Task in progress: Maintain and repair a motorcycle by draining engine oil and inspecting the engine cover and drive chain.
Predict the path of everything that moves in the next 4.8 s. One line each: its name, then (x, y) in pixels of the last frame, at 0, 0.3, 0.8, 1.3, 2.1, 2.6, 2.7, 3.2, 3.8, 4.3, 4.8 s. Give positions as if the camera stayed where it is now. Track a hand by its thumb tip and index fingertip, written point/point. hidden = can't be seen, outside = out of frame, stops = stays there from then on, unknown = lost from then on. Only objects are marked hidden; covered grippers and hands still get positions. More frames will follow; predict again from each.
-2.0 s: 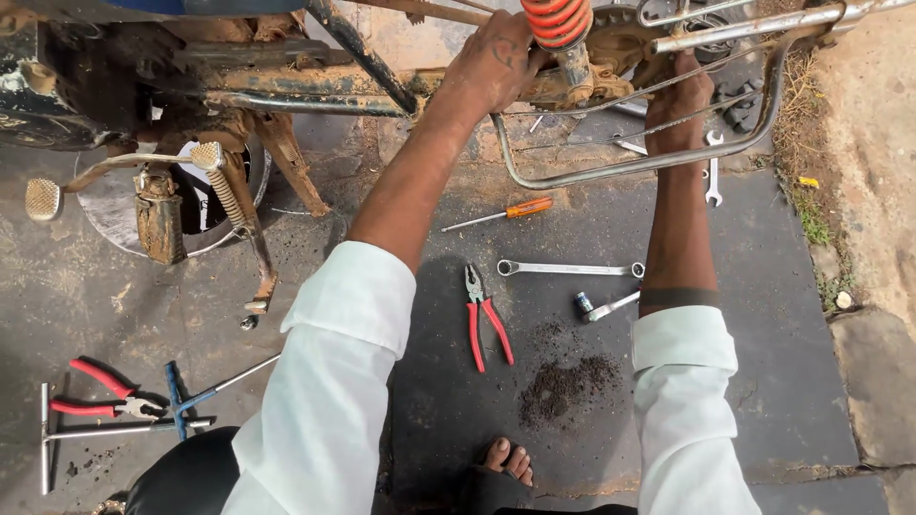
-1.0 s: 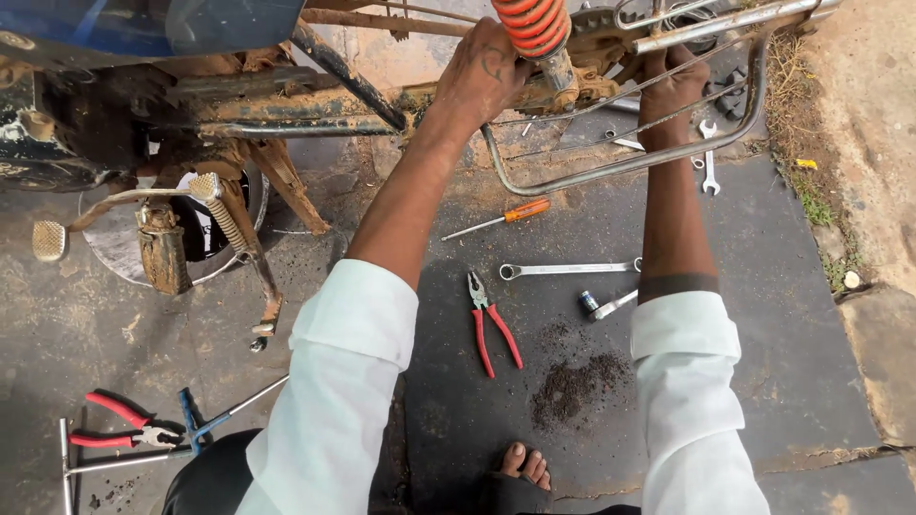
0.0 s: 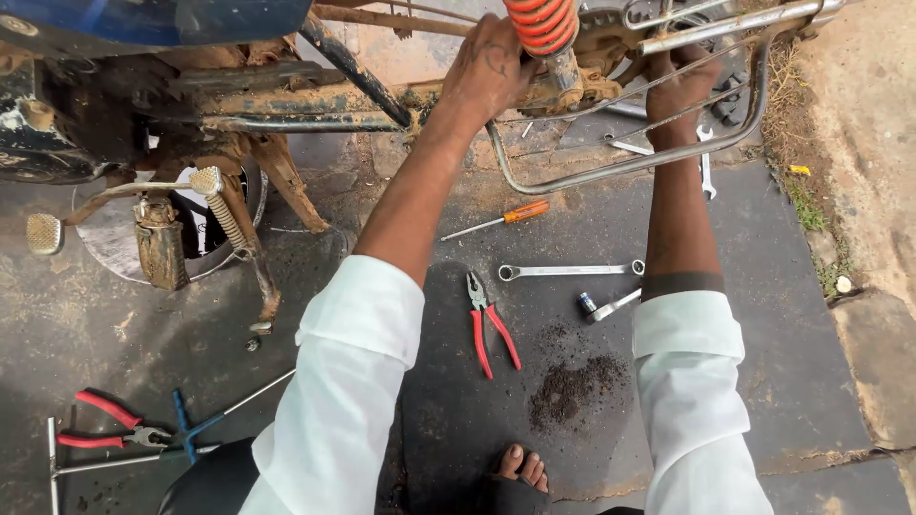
rusty chain adjuster: hidden hidden hidden hidden hidden hidden (614, 72) (654, 123) (539, 279) (547, 264) (547, 264)
left hand: (538, 57)/(526, 28) (520, 36)/(524, 6) (533, 37)/(537, 16) (534, 34)/(532, 13) (526, 51)/(533, 28) (528, 26)/(530, 13) (535, 28)/(538, 11) (525, 41)/(541, 23) (533, 28)/(534, 20) (558, 33)/(542, 14) (581, 46)/(558, 11)
right hand: (660, 30)/(650, 43) (664, 28)/(648, 46) (621, 94)/(623, 79) (626, 90)/(628, 75) (601, 102)/(616, 71) (623, 88)/(633, 73) (613, 90)/(623, 74) (659, 87)/(644, 89) (538, 231)/(545, 241) (594, 85)/(567, 70) (605, 80)/(573, 71)

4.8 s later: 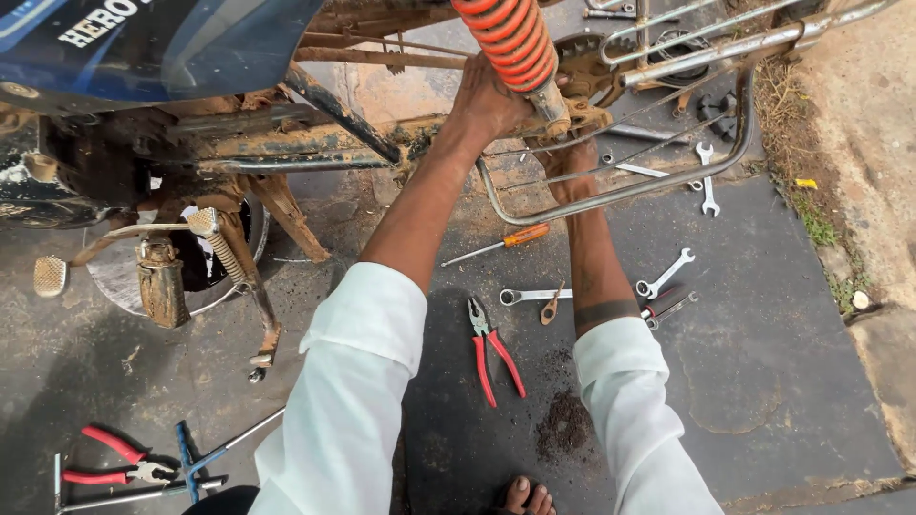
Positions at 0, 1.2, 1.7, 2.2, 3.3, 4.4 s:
long double-ended ring spanner: (565, 293) (565, 293) (565, 293) (584, 258) (533, 202) (549, 227)
left hand: (566, 89)/(542, 58) (512, 70)/(503, 50) unknown
right hand: (594, 117)/(563, 108) (630, 109)/(615, 114) (565, 259)/(556, 244) (596, 270)/(598, 253) (536, 199)/(508, 213) (546, 219)/(504, 221)

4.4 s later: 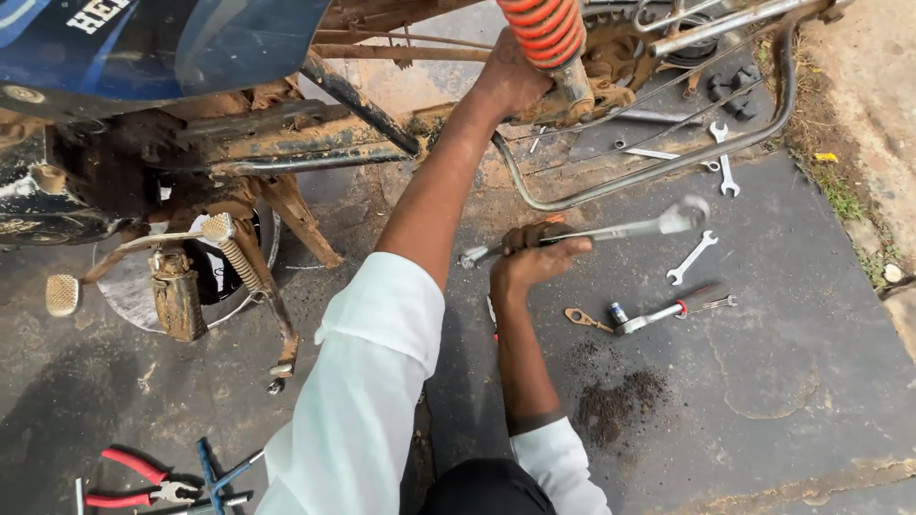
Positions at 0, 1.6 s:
right hand: (574, 223)/(529, 227) (596, 230)/(546, 226)

